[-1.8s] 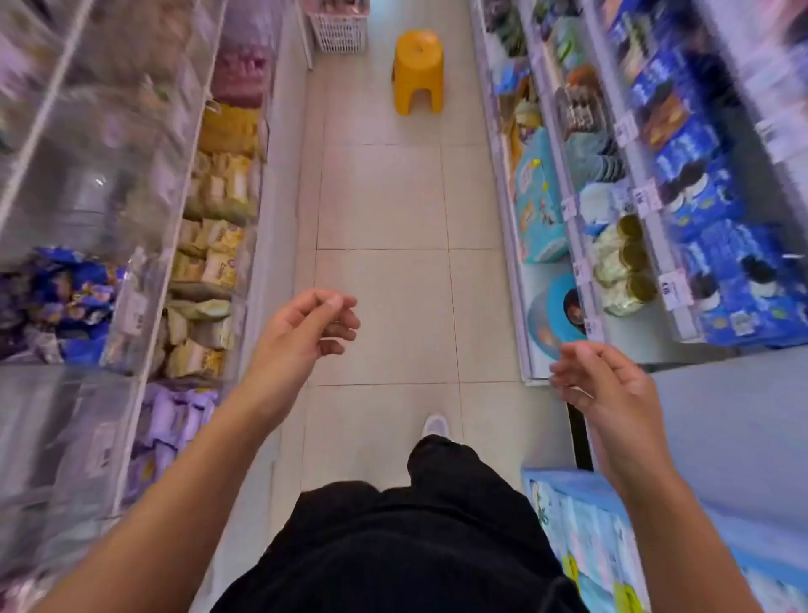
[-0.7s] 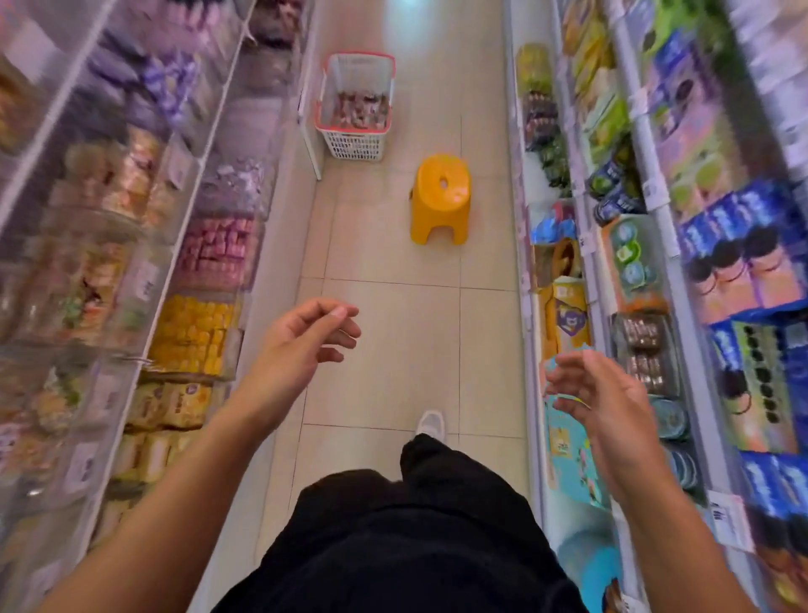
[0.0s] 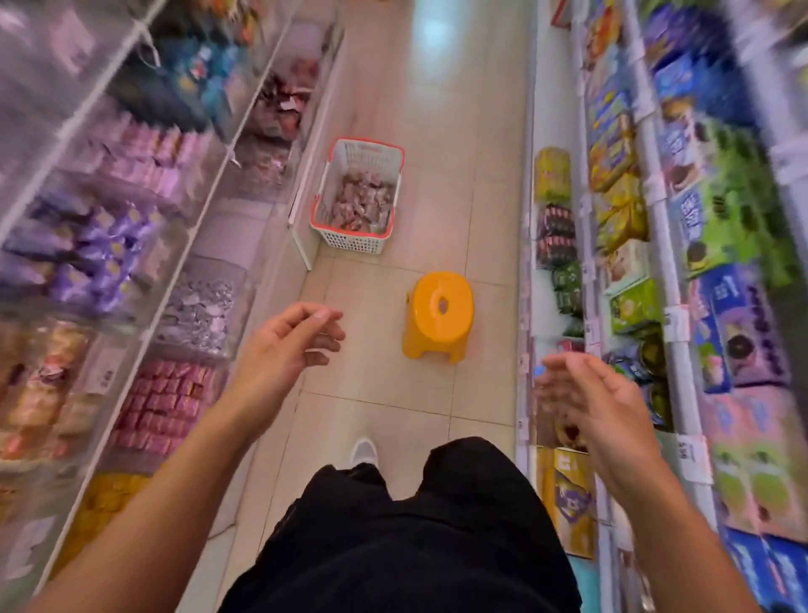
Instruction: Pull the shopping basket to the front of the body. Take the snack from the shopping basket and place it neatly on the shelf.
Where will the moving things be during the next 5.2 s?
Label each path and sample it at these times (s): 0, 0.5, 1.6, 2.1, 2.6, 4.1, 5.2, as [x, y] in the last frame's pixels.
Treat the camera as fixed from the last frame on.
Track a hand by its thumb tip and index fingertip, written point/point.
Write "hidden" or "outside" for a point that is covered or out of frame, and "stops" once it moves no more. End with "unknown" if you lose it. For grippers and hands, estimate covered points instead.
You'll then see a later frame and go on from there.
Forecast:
white shopping basket with orange handles: [359, 197] [359, 197] [361, 191] [361, 198] [340, 287] [333, 305] [333, 305]
clear plastic bin with 10.80 price tag: [231, 230] [231, 230] [231, 230] [231, 230] [231, 230] [227, 227] [248, 229]
left hand: [322, 314]/[341, 318] [381, 138]/[395, 137] [335, 220]/[339, 220] [327, 258]/[333, 261] [324, 328]/[319, 334] [259, 254]/[243, 246] [356, 328]/[338, 340]
right hand: [567, 355]/[543, 364] [538, 157]/[525, 171] [349, 204]/[350, 206] [342, 239]/[342, 246] [347, 221]/[351, 207] [262, 226]/[265, 229] [361, 301]/[333, 291]

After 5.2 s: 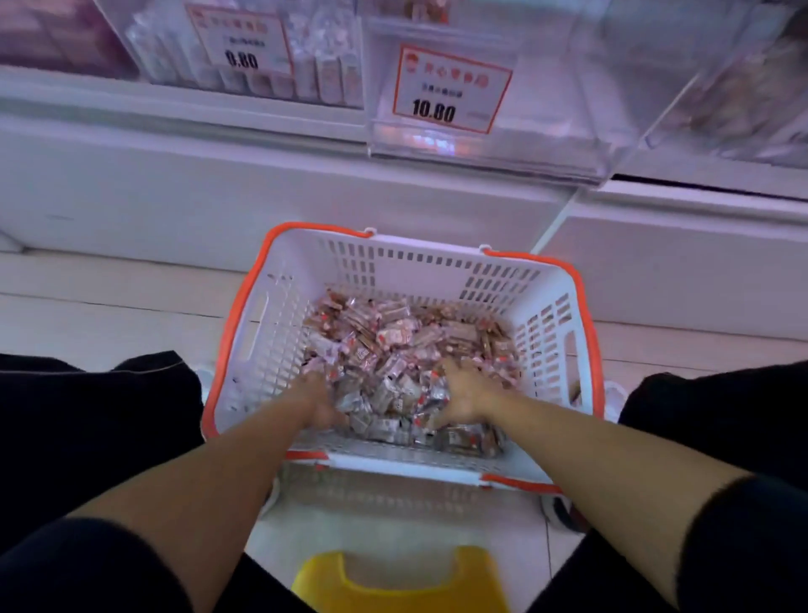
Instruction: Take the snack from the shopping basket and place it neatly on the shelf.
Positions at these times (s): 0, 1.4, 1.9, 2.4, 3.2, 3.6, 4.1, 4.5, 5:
bunch of clear-wrapped brown snacks: hidden [410, 306] [445, 194] [441, 174] [421, 163] [418, 164] outside [416, 7] [426, 7]
left hand: [351, 421]/[326, 381] [394, 318]/[420, 293] [424, 208]/[467, 216] [391, 220]/[423, 214] [410, 132]/[469, 151] [433, 203]/[458, 172] outside outside/[346, 46] outside/[354, 48]
right hand: [424, 426]/[444, 354] [436, 309]/[431, 304] [471, 166]/[476, 149] [493, 113]/[487, 93] [458, 160]/[441, 114] [430, 188]/[415, 62] outside [408, 45]/[424, 15] [425, 48]/[466, 25]

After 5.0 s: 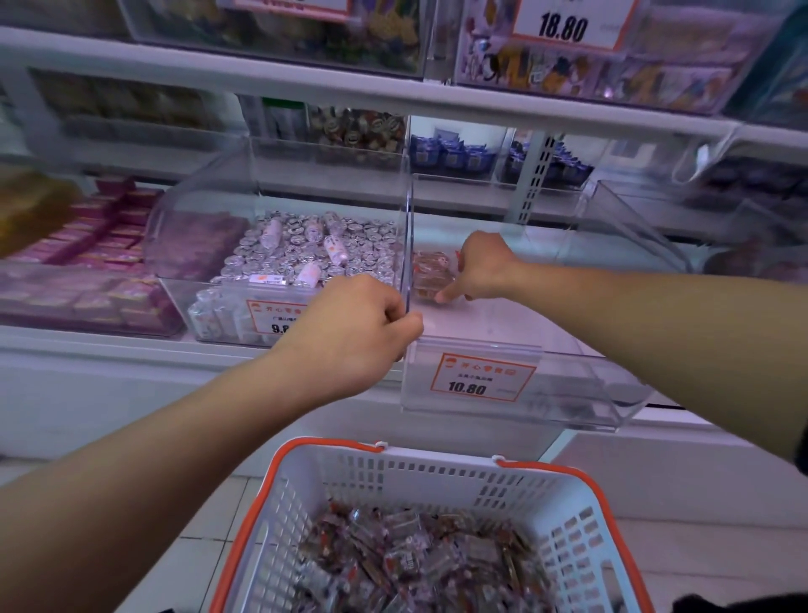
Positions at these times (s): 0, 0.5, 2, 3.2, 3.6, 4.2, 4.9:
bunch of clear-wrapped brown snacks: hidden hidden hidden [415, 579] [435, 524] [398, 489] [503, 267]
left hand: [412, 309]/[390, 342] [421, 306]/[399, 342] outside [414, 599]/[412, 599] [473, 571]/[469, 569] [429, 604]/[438, 556] [421, 289]/[374, 323]
right hand: [433, 301]/[466, 287] [434, 287]/[465, 270] outside [449, 604]/[428, 562] [463, 561]/[440, 499] [412, 525]/[393, 429] [495, 293]/[507, 261]

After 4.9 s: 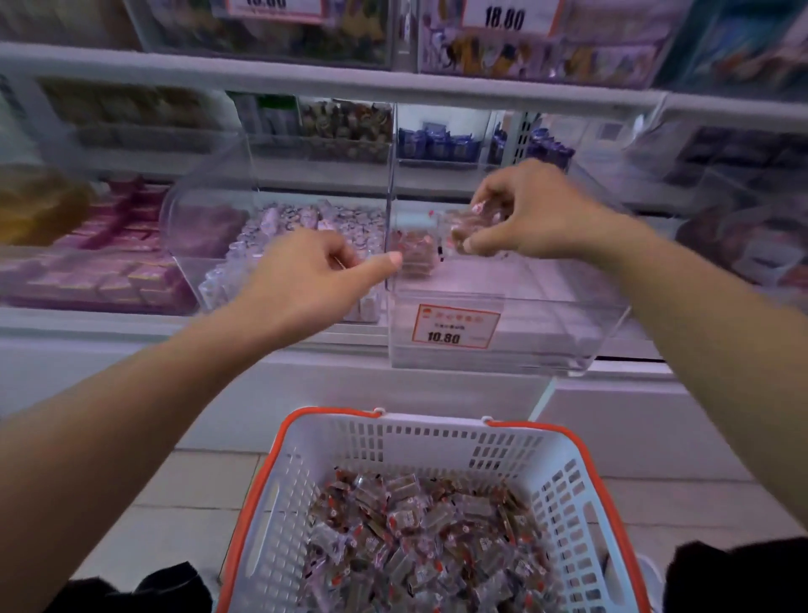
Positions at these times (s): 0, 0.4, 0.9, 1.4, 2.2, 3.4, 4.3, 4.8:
bunch of clear-wrapped brown snacks: [470, 230] [421, 264] stops
bunch of clear-wrapped brown snacks: hidden hidden hidden hidden hidden hidden [416, 552] [440, 530]
left hand: [396, 247]/[359, 281] [391, 270]/[378, 289] [392, 269]/[383, 288] [358, 264]/[340, 294] [360, 596]/[312, 555] [355, 608]/outside [410, 545]/[422, 538] [453, 511]/[466, 513]
right hand: [464, 253]/[474, 225] [418, 294]/[426, 269] [419, 284]/[434, 270] [441, 211]/[458, 221] outside/[497, 565] outside [443, 541]/[430, 523] [444, 507]/[424, 483]

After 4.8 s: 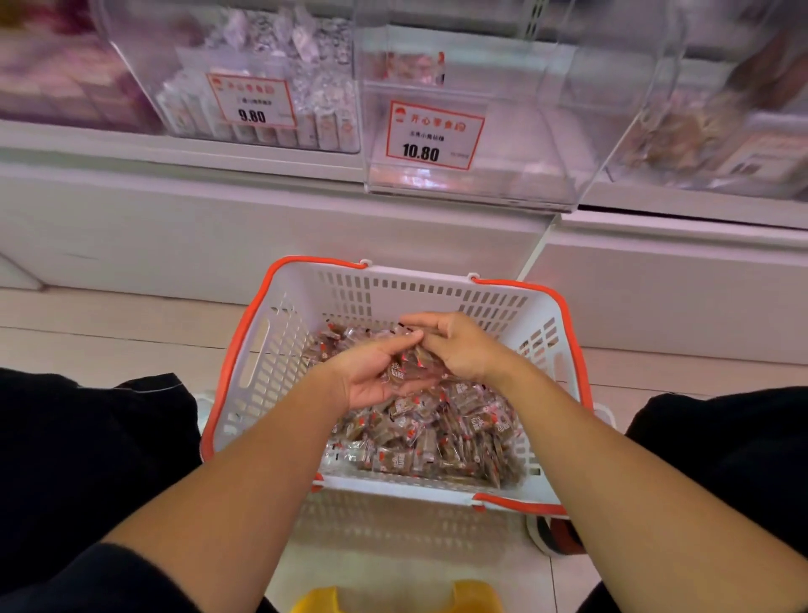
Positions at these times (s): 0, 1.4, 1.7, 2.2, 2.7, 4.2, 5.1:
bunch of clear-wrapped brown snacks: [412, 358] [399, 257] [448, 89] [409, 109] [412, 114] hidden hidden
left hand: [424, 341]/[438, 347] [372, 189]/[368, 193] outside/[378, 59] [367, 42]/[353, 90] [363, 49]/[353, 93] [349, 453]/[332, 425] [366, 433]/[349, 435]
right hand: [417, 340]/[401, 321] [396, 263]/[382, 239] [451, 92]/[452, 50] [407, 123]/[411, 100] [396, 116]/[416, 94] [458, 459]/[484, 411] [434, 400]/[430, 394]

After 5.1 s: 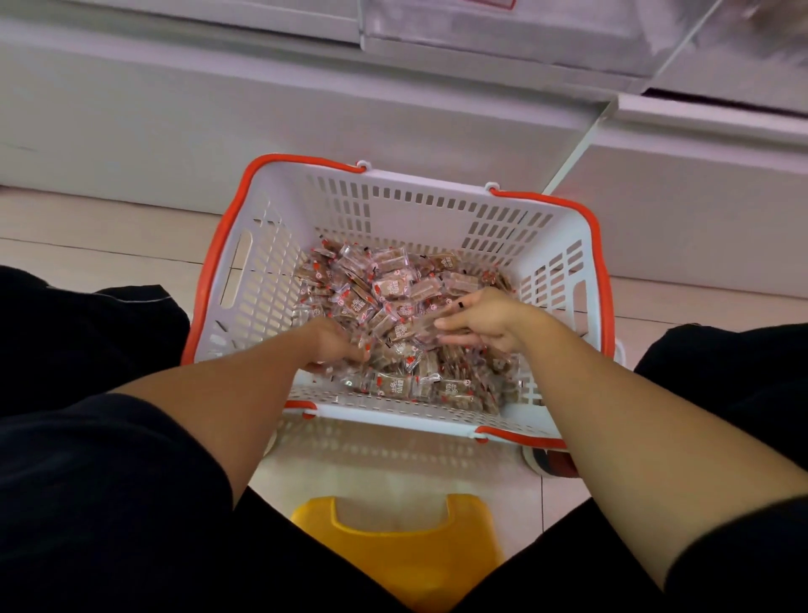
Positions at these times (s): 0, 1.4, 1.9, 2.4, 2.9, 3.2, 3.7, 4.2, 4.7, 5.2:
bunch of clear-wrapped brown snacks: [423, 325] [403, 320] [415, 318] [410, 301] [407, 284] [432, 217] outside outside outside outside
left hand: [364, 360]/[346, 361] [402, 288]/[421, 295] [410, 305]/[416, 311] [408, 285]/[421, 286] [434, 294]/[442, 299] [432, 287]/[442, 242] outside outside outside outside
right hand: [439, 329]/[434, 322] [420, 326]/[410, 306] [433, 302]/[436, 305] [443, 299]/[435, 265] [424, 295]/[401, 239] [438, 258]/[414, 203] outside outside outside outside

